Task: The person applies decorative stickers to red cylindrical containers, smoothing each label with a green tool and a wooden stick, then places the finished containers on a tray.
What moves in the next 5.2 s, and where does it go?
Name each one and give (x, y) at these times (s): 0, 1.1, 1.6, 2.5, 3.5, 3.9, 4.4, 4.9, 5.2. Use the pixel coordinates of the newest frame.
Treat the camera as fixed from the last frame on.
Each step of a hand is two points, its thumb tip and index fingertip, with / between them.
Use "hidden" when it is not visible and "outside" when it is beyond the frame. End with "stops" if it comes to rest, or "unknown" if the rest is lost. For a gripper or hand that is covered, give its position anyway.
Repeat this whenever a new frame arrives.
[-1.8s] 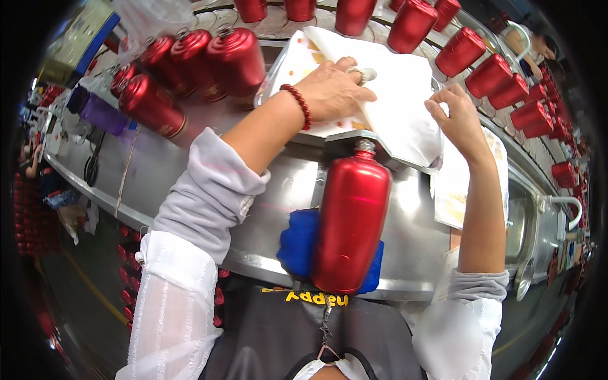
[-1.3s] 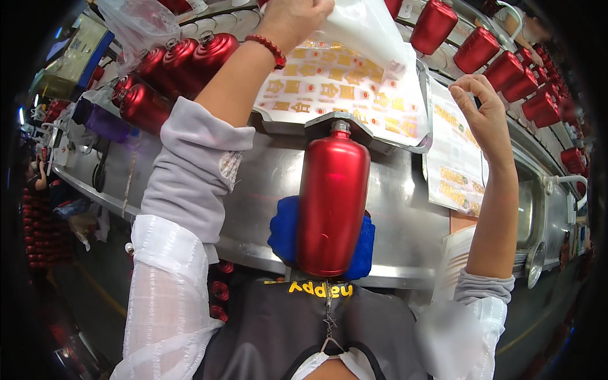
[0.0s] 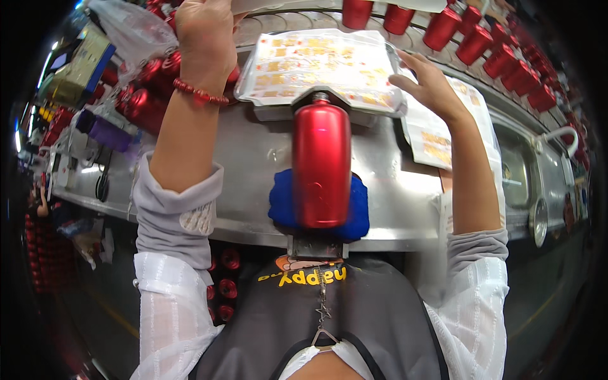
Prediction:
gold character decal: hidden hidden hidden (381, 38) (339, 170) (333, 155) stops
left hand: outside (330, 221)/(337, 203) (278, 185)/(279, 170) (328, 234)/(294, 158) (335, 227)/(293, 147) (333, 172)/(295, 124) (324, 162)/(299, 123) (311, 155)/(297, 119) (320, 161)/(298, 122)
right hand: (389, 79)/(396, 51) (518, 219)/(519, 205) (386, 65)/(370, 61) (391, 31)/(396, 26) (350, 145)/(361, 136) (330, 124)/(342, 120) (326, 120)/(342, 117) stops

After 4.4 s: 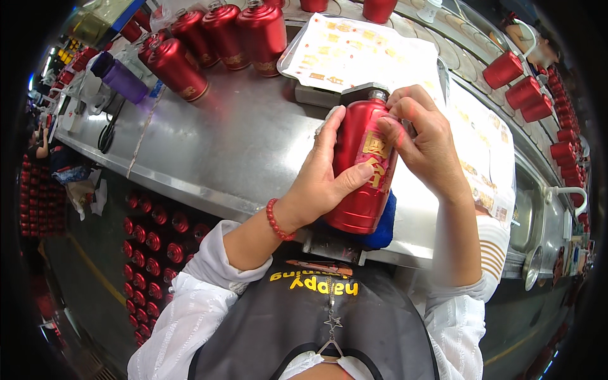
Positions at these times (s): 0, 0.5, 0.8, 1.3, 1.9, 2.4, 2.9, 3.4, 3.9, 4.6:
left hand: (369, 165)/(345, 115) (358, 153)/(344, 110) (366, 162)/(344, 114) unknown
right hand: (380, 121)/(397, 123) (381, 119)/(396, 120) (377, 118)/(394, 118) (378, 119)/(395, 119) (378, 170)/(406, 127) (376, 166)/(405, 125) (382, 157)/(401, 125) (382, 156)/(400, 125) (383, 172)/(401, 129) (376, 181)/(402, 130)

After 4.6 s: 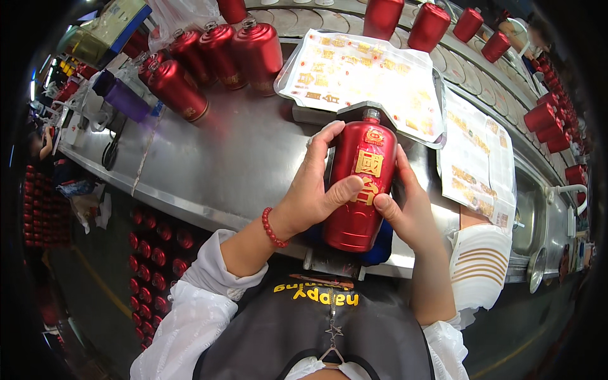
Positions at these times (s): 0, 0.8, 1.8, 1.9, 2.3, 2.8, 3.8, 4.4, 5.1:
green scraper: hidden hidden hidden hidden hidden (397, 156) (415, 191) (413, 206) hidden
left hand: (362, 182)/(339, 126) (370, 135)/(354, 123) (373, 142)/(382, 120) (368, 127)/(375, 110) (365, 124)/(361, 101) (350, 219)/(363, 168) (355, 236)/(383, 193) (352, 237)/(374, 189) (317, 212)/(313, 157)
right hand: (372, 199)/(398, 145) (370, 200)/(397, 146) (368, 201)/(396, 148) (369, 201)/(397, 147) (379, 192)/(404, 145) (391, 137)/(397, 130) (420, 177)/(418, 173) (412, 194)/(412, 189) (352, 170)/(356, 154)

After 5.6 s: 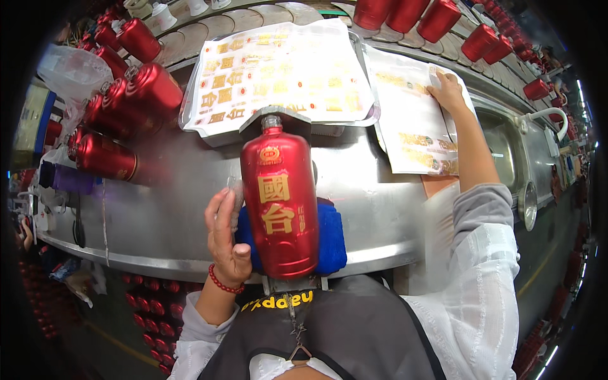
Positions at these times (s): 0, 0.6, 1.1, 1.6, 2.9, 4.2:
ornate gold band decal with green emblem: (404, 84) (405, 69) (370, 71) (294, 245) (308, 223) (304, 220)
left hand: (245, 249)/(228, 192) (246, 246)/(233, 193) (237, 186)/(214, 114) (260, 256)/(253, 256) (269, 234)/(261, 234) (292, 232)/(250, 174)
right hand: (430, 87)/(436, 75) (427, 55)/(431, 52) (417, 62)/(429, 56) (348, 239)/(363, 232) (349, 221)/(362, 219) (312, 224)/(322, 170)

